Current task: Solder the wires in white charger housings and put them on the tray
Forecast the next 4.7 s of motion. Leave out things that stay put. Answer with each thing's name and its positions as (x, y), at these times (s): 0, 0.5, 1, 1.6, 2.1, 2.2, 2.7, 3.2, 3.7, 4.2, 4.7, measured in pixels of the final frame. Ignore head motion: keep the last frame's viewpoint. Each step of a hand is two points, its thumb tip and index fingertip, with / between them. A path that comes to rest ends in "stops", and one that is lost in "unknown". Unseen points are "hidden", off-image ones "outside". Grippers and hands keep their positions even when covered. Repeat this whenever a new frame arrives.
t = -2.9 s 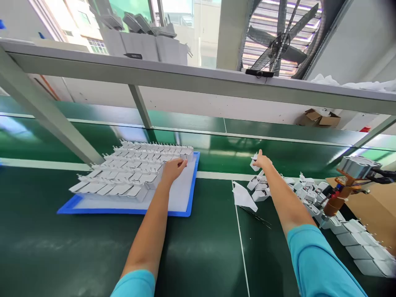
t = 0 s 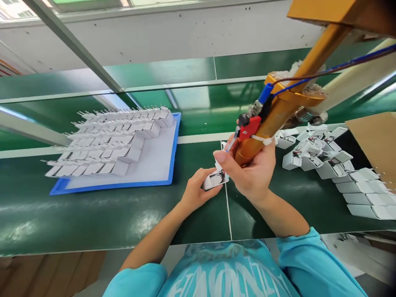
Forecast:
white charger housing: (214, 179) (215, 184) (216, 182) (220, 182) (224, 189) (224, 190) (225, 186) (219, 182) (209, 178) (210, 174) (210, 178)
orange hanging dispenser tool: (267, 124) (273, 126) (271, 127) (269, 131) (269, 138) (270, 138) hidden (268, 116) (269, 114) (272, 113) (281, 111)
left hand: (219, 184)/(218, 171) (221, 188)/(218, 176) (221, 188)/(220, 176) (226, 189)/(225, 175) (233, 196)/(227, 179) (234, 195)/(227, 179) (234, 191)/(227, 178) (221, 181)/(218, 177) (214, 186)/(208, 180) (212, 177)/(214, 170) (214, 180)/(216, 172)
right hand: (213, 150)/(238, 140) (214, 155)/(234, 146) (222, 152)/(232, 143) (210, 159)/(233, 142) (218, 164)/(225, 148) (219, 164)/(227, 139) (221, 164)/(232, 150) (235, 130)/(247, 121) (236, 129)/(249, 117) (238, 130)/(249, 120) (238, 128)/(251, 117)

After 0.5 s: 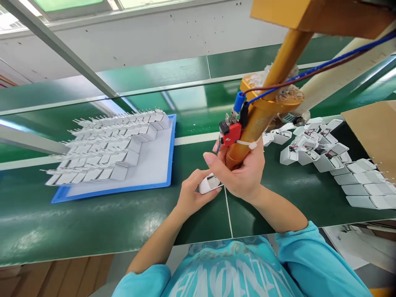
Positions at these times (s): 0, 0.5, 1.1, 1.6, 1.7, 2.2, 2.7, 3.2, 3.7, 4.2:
white charger housing: (210, 183) (212, 181) (217, 181) (221, 188) (221, 188) (223, 184) (217, 181) (207, 177) (208, 174) (207, 177)
orange hanging dispenser tool: (255, 124) (258, 124) (258, 128) (260, 132) (262, 131) (264, 127) (264, 108) (264, 106) (264, 108) (260, 109)
left hand: (218, 187)/(215, 175) (219, 186)/(216, 175) (224, 188)/(222, 174) (231, 194)/(224, 178) (231, 193)/(224, 178) (232, 190)/(224, 176) (218, 180)/(216, 177) (212, 185)/(206, 179) (210, 176)/(212, 169) (211, 179)/(213, 171)
right hand: (205, 155)/(225, 145) (213, 152)/(222, 143) (201, 160)/(222, 141) (208, 164)/(214, 147) (210, 164)/(215, 139) (210, 164)/(221, 149) (224, 129)/(236, 119) (225, 128)/(238, 115) (226, 129)/(238, 118) (227, 127)/(240, 115)

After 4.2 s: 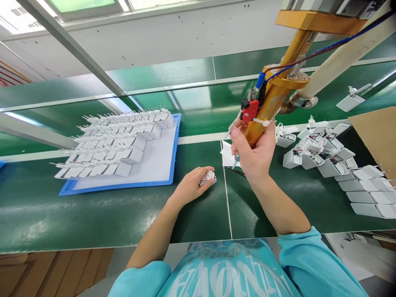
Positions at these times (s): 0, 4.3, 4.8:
white charger housing: (209, 177) (181, 160) (181, 160)
orange hanging dispenser tool: (265, 111) (292, 101) (293, 128)
left hand: (213, 179)/(215, 171) (230, 139)/(227, 131) unknown
right hand: (231, 128)/(244, 116) (271, 125)/(275, 129) (279, 146)/(295, 155)

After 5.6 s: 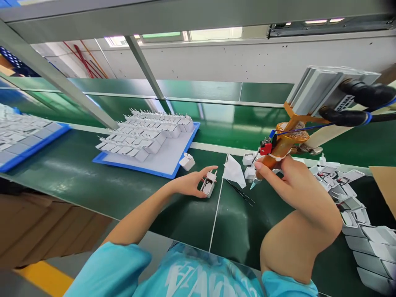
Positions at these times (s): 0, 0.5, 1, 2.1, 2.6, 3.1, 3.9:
white charger housing: (209, 184) (209, 186) (211, 188) (209, 189) (209, 190) (215, 194) (218, 193)
orange hanging dispenser tool: (280, 148) (260, 133) (253, 135) (245, 152) (244, 150) stops
left hand: (206, 196)/(219, 167) (205, 182)/(209, 179) (214, 197)/(212, 188) (213, 197)/(213, 185) (215, 197)/(216, 184) (224, 201)/(224, 184) (225, 199)/(221, 190)
right hand: (255, 164)/(275, 177) (236, 146)/(238, 140) (215, 147)/(234, 140) (210, 160)/(219, 151) (208, 160)/(219, 152) unknown

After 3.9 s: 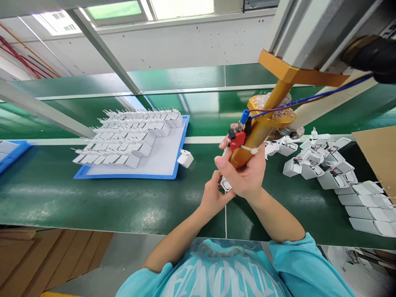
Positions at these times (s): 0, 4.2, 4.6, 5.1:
white charger housing: (226, 184) (206, 185) (209, 180) (209, 183)
orange hanging dispenser tool: (255, 135) (275, 123) (271, 123) (276, 124)
left hand: (234, 188)/(228, 180) (182, 235)/(189, 234) (215, 186)/(210, 182) (214, 181)/(213, 183)
right hand: (216, 158)/(230, 146) (229, 144)/(251, 118) (230, 141)/(248, 120) (238, 128)/(252, 118)

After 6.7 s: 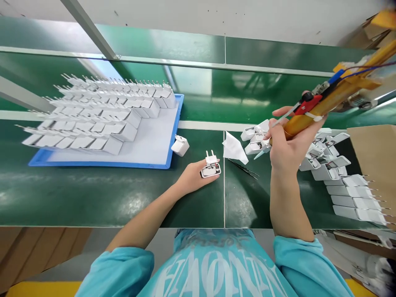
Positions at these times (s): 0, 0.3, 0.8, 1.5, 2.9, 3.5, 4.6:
white charger housing: (210, 169) (212, 170) (213, 171) (215, 175) (211, 177) (207, 166) (210, 171)
orange hanging dispenser tool: (319, 107) (339, 135) (358, 164) stops
black tweezers: (244, 169) (244, 169) (243, 165) (243, 200) (253, 177) (241, 167) (238, 168)
left hand: (218, 176)/(218, 162) (218, 177)/(217, 164) (218, 177)/(217, 165) (221, 182)/(218, 177) (219, 179)/(217, 176) (215, 173)/(214, 166) (218, 177)/(217, 169)
right hand: (271, 120)/(307, 102) (287, 150)/(342, 125) (244, 169)/(241, 165) (234, 191)/(232, 193) (247, 177)/(250, 162) (233, 171)/(239, 149) (233, 171)/(234, 153)

